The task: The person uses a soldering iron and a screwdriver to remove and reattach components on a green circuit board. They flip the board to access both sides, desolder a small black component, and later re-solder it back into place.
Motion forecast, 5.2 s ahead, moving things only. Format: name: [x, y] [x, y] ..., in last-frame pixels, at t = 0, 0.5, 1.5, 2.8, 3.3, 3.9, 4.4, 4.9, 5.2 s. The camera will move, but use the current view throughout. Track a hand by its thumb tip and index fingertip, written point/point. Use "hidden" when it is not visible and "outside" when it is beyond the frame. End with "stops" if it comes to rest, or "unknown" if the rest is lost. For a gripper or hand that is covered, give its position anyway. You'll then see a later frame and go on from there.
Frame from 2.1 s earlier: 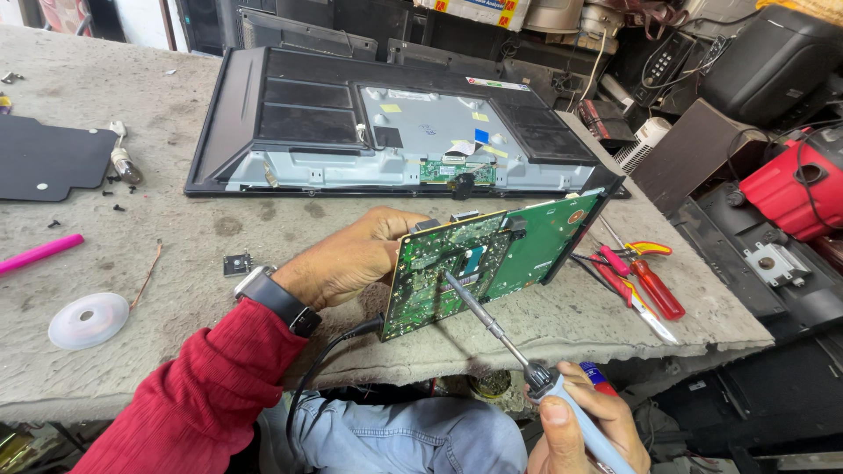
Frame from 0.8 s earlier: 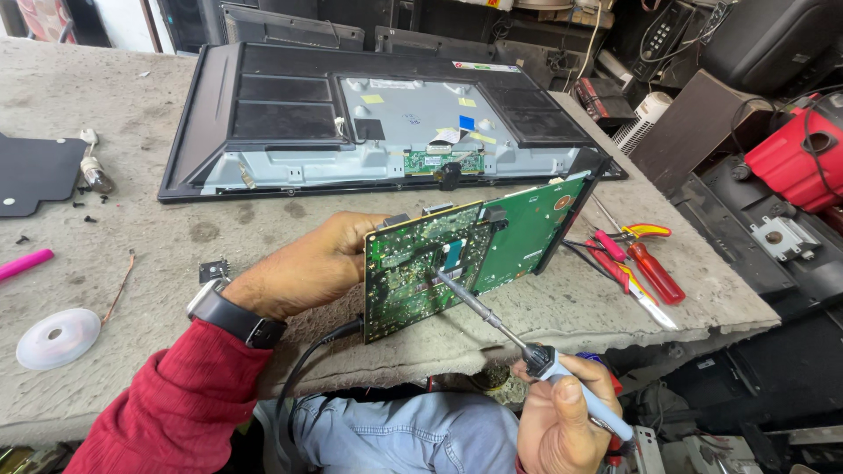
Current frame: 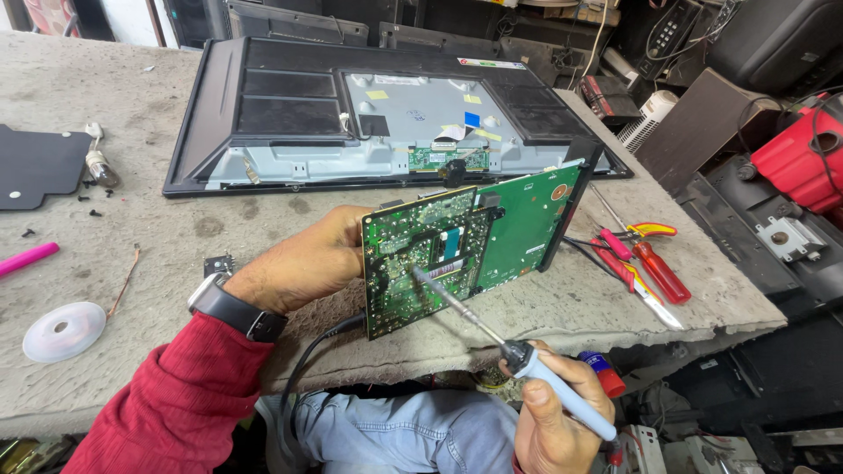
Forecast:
light blue soldering iron: [520, 357] [521, 357] [523, 354] [547, 326] [565, 280] [560, 305] [540, 341] [545, 352] [562, 344]
left hand: [400, 268]/[432, 241] [391, 269]/[424, 248] [400, 266]/[430, 244] [407, 258]/[431, 227] [401, 262]/[433, 215] [399, 263]/[428, 209] [400, 265]/[430, 208] [393, 264]/[417, 242] [395, 270]/[435, 240]
right hand: [535, 389]/[543, 357] [538, 388]/[546, 356] [544, 385]/[546, 354] [559, 357]/[574, 325] [592, 301]/[588, 279] [582, 327]/[591, 300] [552, 367]/[564, 342] [549, 378]/[560, 353] [568, 376]/[580, 346]

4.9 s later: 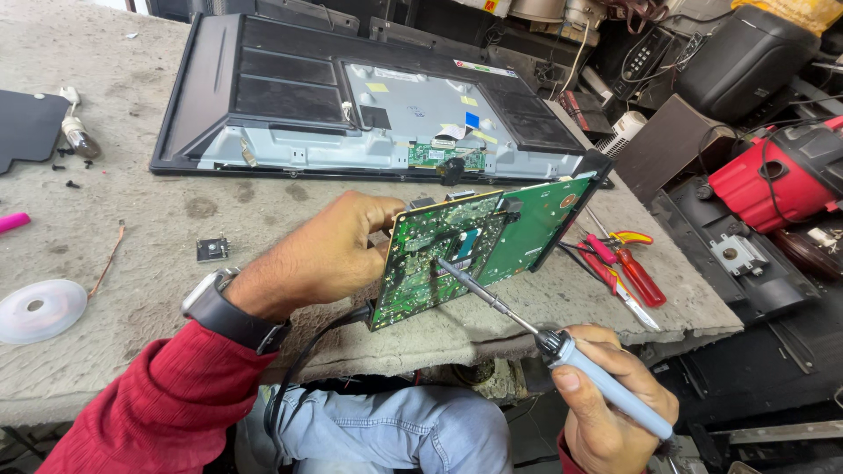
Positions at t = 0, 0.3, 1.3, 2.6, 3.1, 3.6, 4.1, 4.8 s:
light blue soldering iron: [555, 346] [572, 339] [534, 376] [534, 357] [555, 353] [575, 318] [540, 352] [527, 356]
left hand: [414, 256]/[438, 236] [418, 261]/[457, 234] [393, 265]/[452, 220] [399, 261]/[446, 233] [390, 265]/[436, 243] [420, 260]/[438, 235] [414, 255]/[431, 228] [409, 252]/[433, 232]
right hand: [558, 371]/[569, 347] [577, 369]/[589, 341] [543, 406]/[561, 373] [531, 387]/[555, 354] [548, 394]/[578, 357] [585, 366]/[603, 313] [561, 398]/[571, 350] [545, 394]/[556, 359]

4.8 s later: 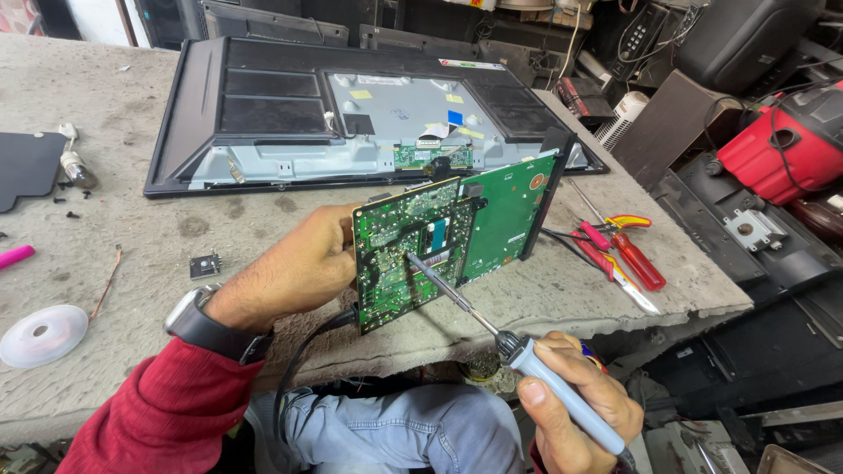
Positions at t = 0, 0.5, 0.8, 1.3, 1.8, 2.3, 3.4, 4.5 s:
green and yellow circuit board: [454, 237] [458, 237] [458, 240] [458, 240] [458, 238] [463, 244] [437, 219] [498, 331]
light blue soldering iron: [515, 350] [524, 349] [525, 351] [531, 349] [534, 350] [553, 351] [599, 356] [671, 273]
left hand: [390, 257]/[414, 234] [394, 256]/[421, 227] [389, 262]/[416, 238] [388, 258]/[414, 240] [386, 255]/[402, 235] [388, 263]/[402, 256] [364, 316]/[329, 259] [443, 418]/[437, 397]
right hand: [534, 387]/[544, 352] [542, 381]/[555, 352] [542, 386]/[555, 351] [547, 381]/[560, 349] [544, 383]/[560, 345] [564, 382]/[582, 340] [633, 401]/[630, 359] [645, 294]/[679, 275]

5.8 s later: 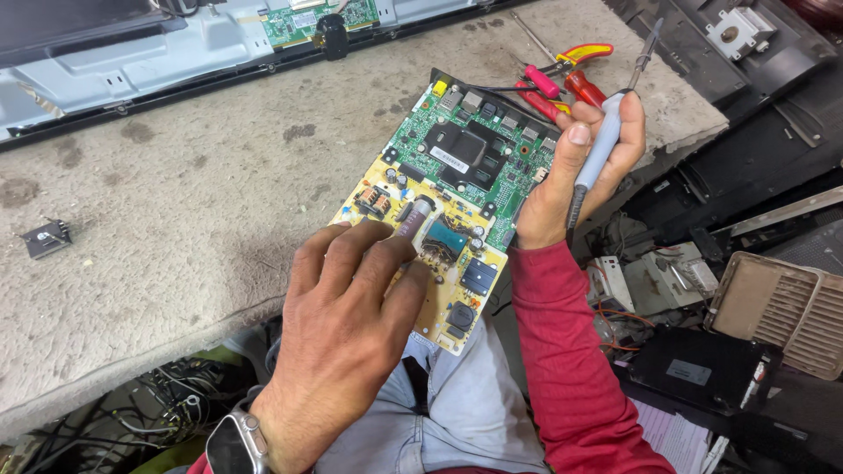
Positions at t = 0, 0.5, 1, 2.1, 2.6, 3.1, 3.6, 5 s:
green and yellow circuit board: [448, 211] [450, 213] [448, 211] [360, 113] [358, 107] [357, 110] [351, 108] [355, 102]
light blue soldering iron: [616, 105] [621, 107] [619, 108] outside outside outside outside [572, 252]
left hand: [406, 309]/[419, 257] [424, 300]/[431, 260] [419, 308]/[433, 268] [299, 138]/[316, 103] [296, 134]/[313, 106] [290, 137]/[312, 108] [292, 133]/[312, 109] [262, 171]/[288, 135]
right hand: [584, 133]/[625, 104] [579, 137]/[625, 110] [575, 138]/[621, 113] outside outside outside outside [576, 250]/[580, 248]

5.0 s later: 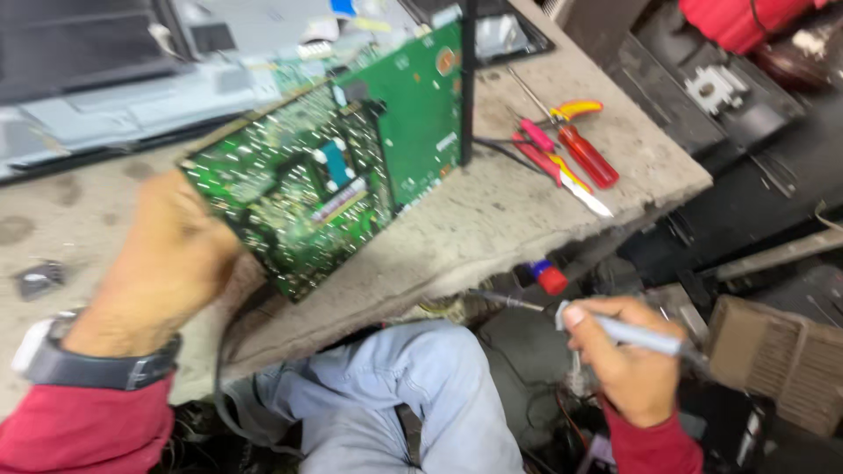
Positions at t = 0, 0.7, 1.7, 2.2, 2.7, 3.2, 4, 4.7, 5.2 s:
green and yellow circuit board: [349, 161] [357, 145] [353, 135] [351, 136] [351, 136] [354, 140] [350, 143] [354, 150] [334, 153]
light blue soldering iron: [573, 316] [589, 320] [458, 221] [456, 223] [455, 222] [459, 220] [474, 217] [489, 226] [684, 275]
left hand: [245, 230]/[276, 194] [293, 194]/[311, 156] [284, 180]/[307, 135] [284, 179]/[306, 126] [283, 178]/[303, 127] [286, 184]/[306, 136] [280, 194]/[298, 148] [254, 179]/[273, 185] [230, 217]/[270, 171]
right hand: [578, 314]/[581, 311] [611, 313]/[599, 290] [497, 234]/[488, 218] [494, 234]/[485, 216] [496, 233]/[485, 217] [507, 225]/[487, 218] [529, 231]/[522, 201] [552, 230]/[533, 210] [741, 333]/[690, 298]

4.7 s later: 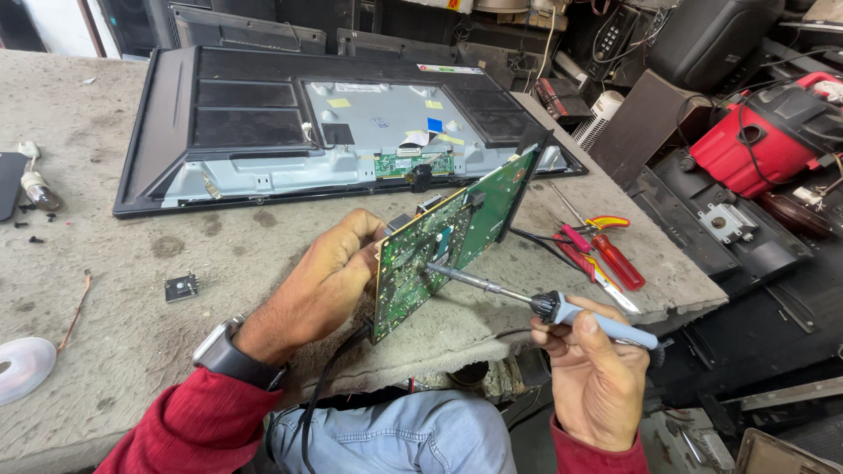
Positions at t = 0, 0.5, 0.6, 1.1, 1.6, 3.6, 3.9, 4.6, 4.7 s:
green and yellow circuit board: [454, 237] [439, 237] [426, 241] [426, 242] [456, 231] [479, 282] [474, 281] [459, 278] [458, 276]
light blue soldering iron: [553, 308] [702, 369] [765, 445] [716, 398] [681, 352] stops
small black square component: [180, 287] [180, 287] [180, 287] [180, 287] [180, 287] [180, 287] [180, 287] [344, 224] [342, 227]
left hand: [380, 247]/[388, 253] [357, 272]/[388, 243] [352, 277]/[388, 237] [410, 280]/[432, 247] [391, 261]/[410, 230] [209, 175]/[197, 181] [209, 247]/[191, 217] [339, 240]/[354, 202] [333, 244]/[349, 204]
right hand: [599, 321]/[582, 302] [760, 426]/[715, 394] outside/[765, 460] [768, 401]/[743, 402] [601, 311]/[629, 293] [532, 312]/[525, 278] unknown

